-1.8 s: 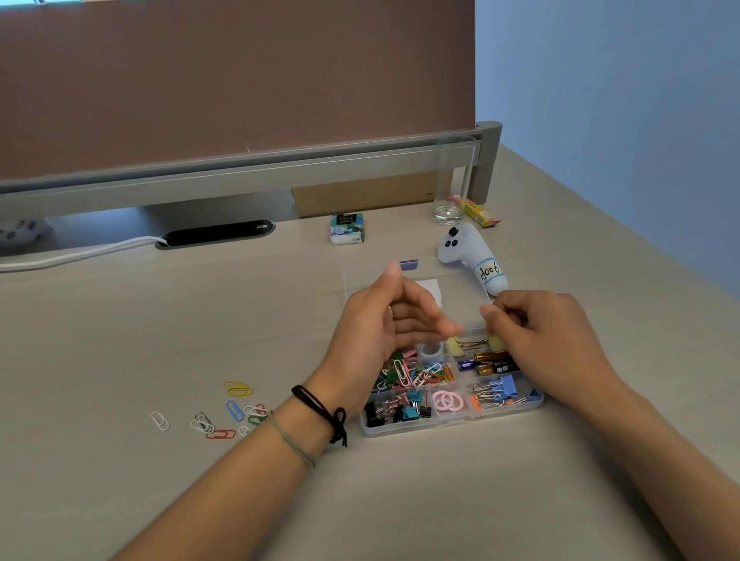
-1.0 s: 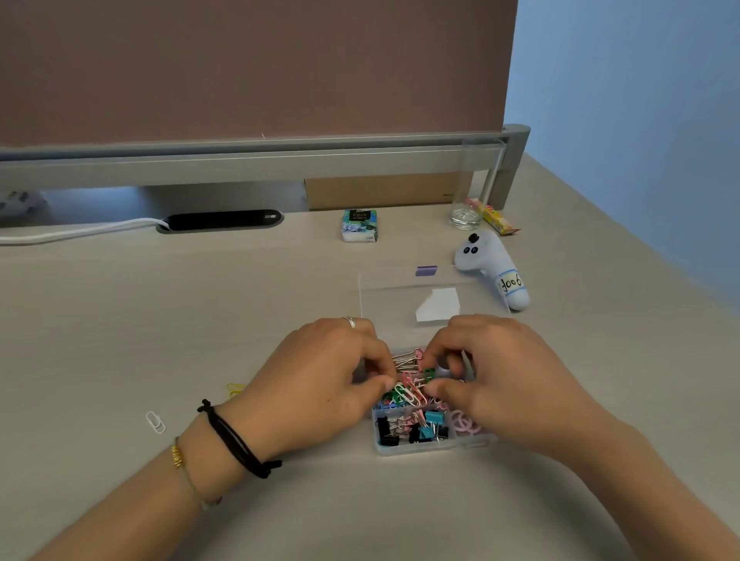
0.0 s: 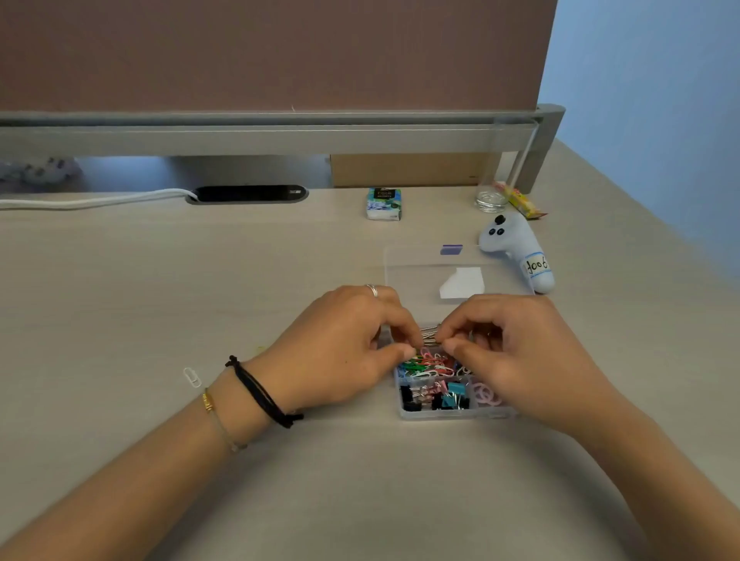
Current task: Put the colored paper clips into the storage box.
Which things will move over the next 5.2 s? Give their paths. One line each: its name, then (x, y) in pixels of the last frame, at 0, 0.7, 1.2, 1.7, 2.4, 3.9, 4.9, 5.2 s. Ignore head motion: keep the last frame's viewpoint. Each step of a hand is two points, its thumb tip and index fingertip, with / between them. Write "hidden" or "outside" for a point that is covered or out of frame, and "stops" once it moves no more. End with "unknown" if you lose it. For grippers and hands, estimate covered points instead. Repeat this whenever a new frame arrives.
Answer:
white paper clip: (284, 378) (284, 378) (284, 378) (284, 378) (284, 378) (284, 378) (289, 354) (291, 347)
small bunch of white paper clips: (230, 386) (230, 386) (230, 386) (230, 386) (230, 386) (213, 338) hidden hidden
left hand: (415, 349)/(426, 346) (207, 366)/(216, 345) (179, 384)/(230, 363) (188, 375)/(229, 374) (186, 346)/(208, 322) (207, 342)/(194, 350) (242, 328)/(243, 319) (236, 337)/(242, 328)
right hand: (449, 345)/(441, 344) (272, 392)/(297, 368) (297, 367)/(294, 379) (300, 365)/(282, 361) (258, 345)/(271, 340) (278, 321)/(275, 321) (291, 383)/(291, 378) (305, 382)/(304, 371)

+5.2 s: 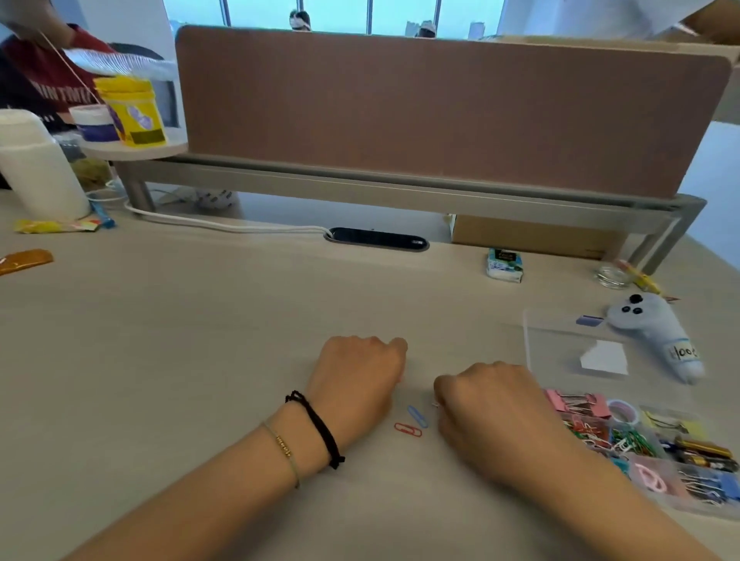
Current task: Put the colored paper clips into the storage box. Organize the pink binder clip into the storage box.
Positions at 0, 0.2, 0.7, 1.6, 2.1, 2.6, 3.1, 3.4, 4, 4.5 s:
blue paper clip: (417, 416) (417, 416) (417, 418) (488, 376) (519, 372) (602, 397) (685, 421) hidden hidden hidden
left hand: (390, 367)/(397, 360) (353, 404)/(373, 384) (344, 337)/(338, 353) (415, 398)/(404, 401) (420, 384)/(407, 400) (473, 321)/(482, 346) (570, 324)/(581, 352) (554, 327)/(567, 349) (626, 331)/(648, 380) (608, 342)/(618, 374)
right hand: (455, 424)/(466, 413) (462, 386)/(464, 394) (416, 404)/(441, 416) (477, 371)/(495, 384) (492, 349)/(521, 383) (640, 325)/(668, 364) (648, 331)/(644, 372) (647, 336)/(626, 376) (708, 333)/(678, 365) (660, 358)/(649, 377)

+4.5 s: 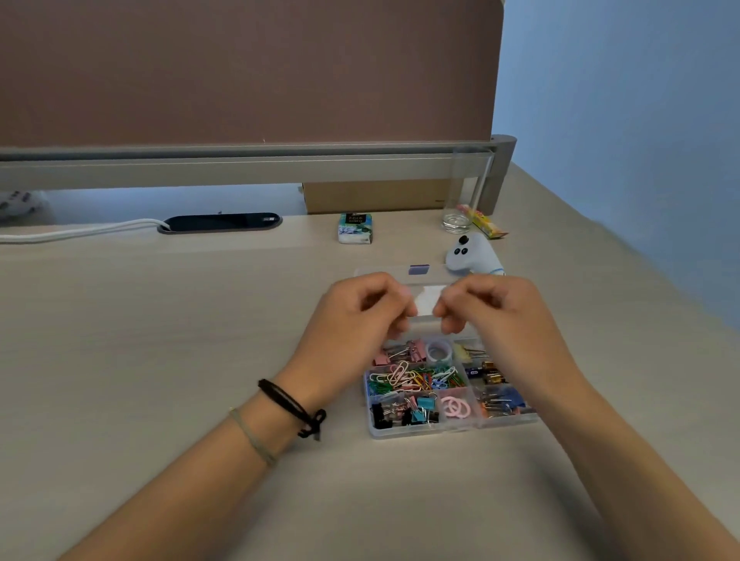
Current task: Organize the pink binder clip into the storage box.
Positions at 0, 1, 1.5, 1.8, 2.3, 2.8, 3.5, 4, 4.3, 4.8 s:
pink binder clip: (380, 357) hidden hidden hidden hidden (380, 361) (382, 357) (380, 328) (403, 294) (385, 286)
pink binder clip: (417, 350) (417, 350) (417, 350) hidden hidden hidden hidden hidden hidden (416, 312)
left hand: (401, 289)/(412, 318) (385, 369)/(387, 366) (383, 370)/(385, 366) (381, 369)/(383, 364) (392, 369)/(392, 375) (383, 356)/(378, 353) (375, 351)/(376, 340) (353, 343)/(373, 327) (373, 321)/(379, 313) (397, 299)/(396, 272)
right hand: (446, 294)/(436, 315) (420, 371)/(419, 371) (424, 371)/(421, 373) (405, 373)/(406, 374) (434, 360)/(413, 363) (416, 358)/(406, 378) (404, 355)/(405, 344) (392, 330)/(406, 329) (407, 308)/(414, 315) (396, 291)/(391, 303)

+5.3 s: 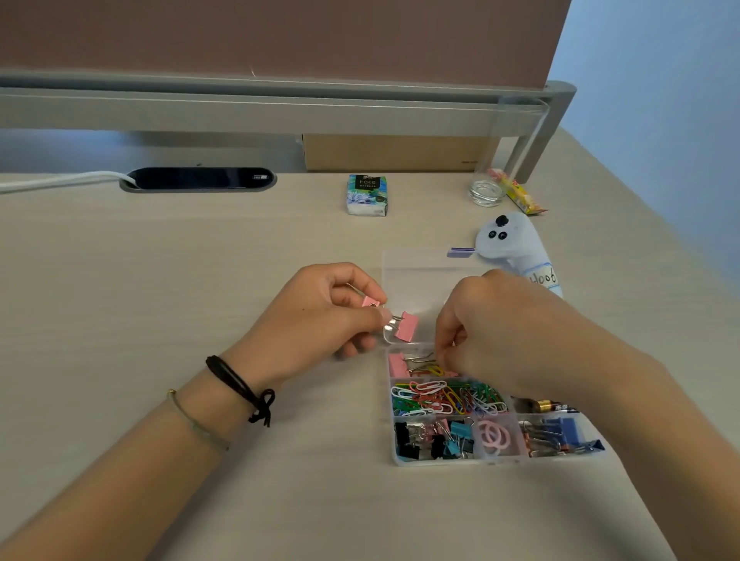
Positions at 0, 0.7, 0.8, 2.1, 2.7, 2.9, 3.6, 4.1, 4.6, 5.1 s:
pink binder clip: (371, 303) (379, 309) (383, 312) (382, 314) (381, 315) (381, 315) (382, 315) (383, 315) (378, 309) hidden
pink binder clip: (406, 327) (418, 325) (421, 328) (422, 331) (419, 330) (418, 332) (421, 331) (422, 331) (418, 326) (315, 349)
left hand: (385, 314)/(381, 306) (398, 315)/(406, 317) (404, 318)/(410, 320) (403, 318)/(411, 318) (404, 317)/(413, 321) (406, 321)/(414, 322) (405, 317)/(412, 321) (406, 320)/(412, 323) (397, 308)/(413, 314) (317, 325)/(329, 322)
right hand: (443, 344)/(437, 354) (438, 364)/(451, 375) (433, 373)/(440, 383) (439, 354)/(429, 374) (436, 360)/(429, 375) (437, 369)/(437, 376) (448, 352)/(448, 366) (438, 352)/(424, 362) (441, 355)/(442, 352) (402, 354)/(404, 337)

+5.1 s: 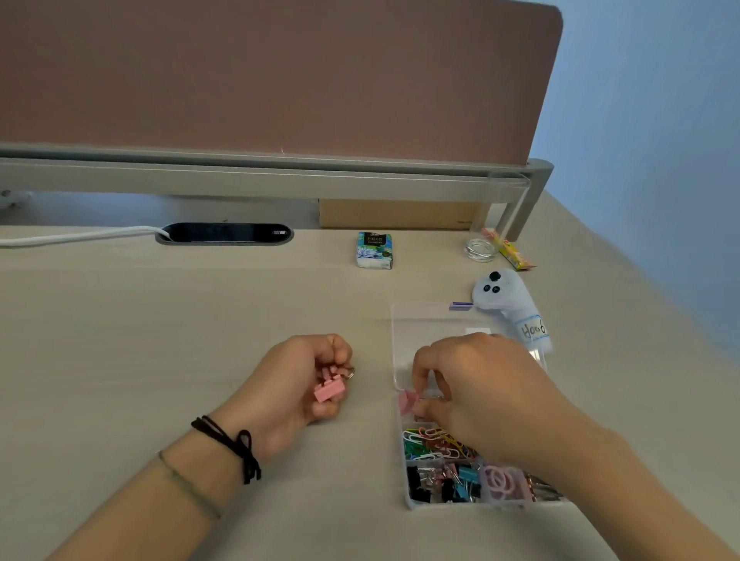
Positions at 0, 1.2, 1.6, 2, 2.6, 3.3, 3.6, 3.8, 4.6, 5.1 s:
pink binder clip: hidden (395, 354) (393, 365) (392, 365) (406, 356) (379, 346) (382, 347) stops
pink binder clip: hidden (456, 413) (454, 408) (451, 402) (448, 393) (432, 353) (435, 356) stops
left hand: (331, 368)/(343, 365) (432, 376)/(403, 386) (399, 391)/(389, 397) (399, 390)/(388, 395) (430, 361)/(415, 385) (399, 349)/(404, 366) (402, 349)/(405, 371) stops
right hand: (408, 395)/(409, 380) (448, 400)/(424, 395) (444, 395)/(438, 405) (445, 397)/(432, 403) (428, 369)/(439, 379) (448, 410)/(438, 424) (445, 414)/(440, 429) (446, 406)/(444, 424) (454, 418)/(428, 413) (453, 413)/(442, 428)

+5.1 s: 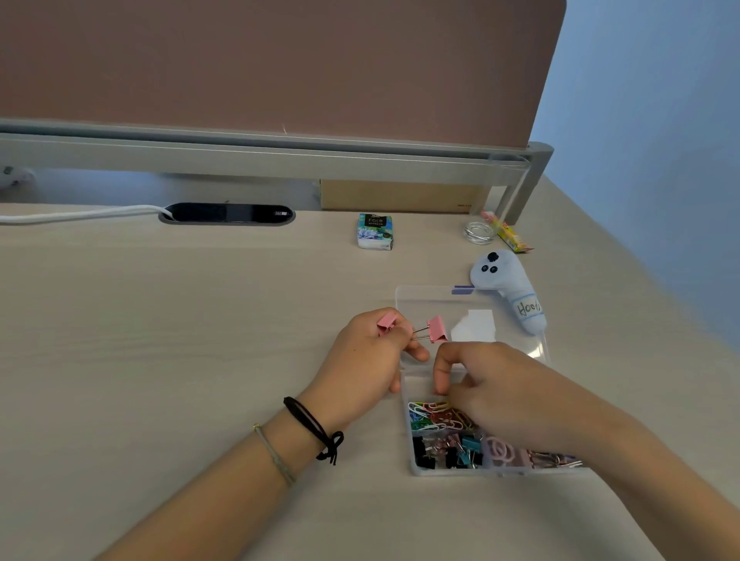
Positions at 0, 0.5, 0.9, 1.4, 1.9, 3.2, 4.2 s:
pink binder clip: (387, 320) (386, 319) (388, 321) (394, 324) (396, 333) (437, 320) (417, 390)
pink binder clip: (437, 329) (437, 328) (438, 330) (442, 341) (463, 381) (460, 390) (460, 390)
left hand: (403, 326)/(407, 344) (402, 320)/(408, 342) (402, 324)/(407, 344) (405, 330)/(415, 352) (423, 325)/(387, 359) (414, 330)/(422, 327) (407, 341)/(411, 311)
right hand: (450, 383)/(439, 396) (464, 386)/(434, 387) (438, 391)/(425, 397) (454, 403)/(450, 412) (451, 392)/(456, 385) (436, 326)/(438, 315) (415, 349)/(418, 333)

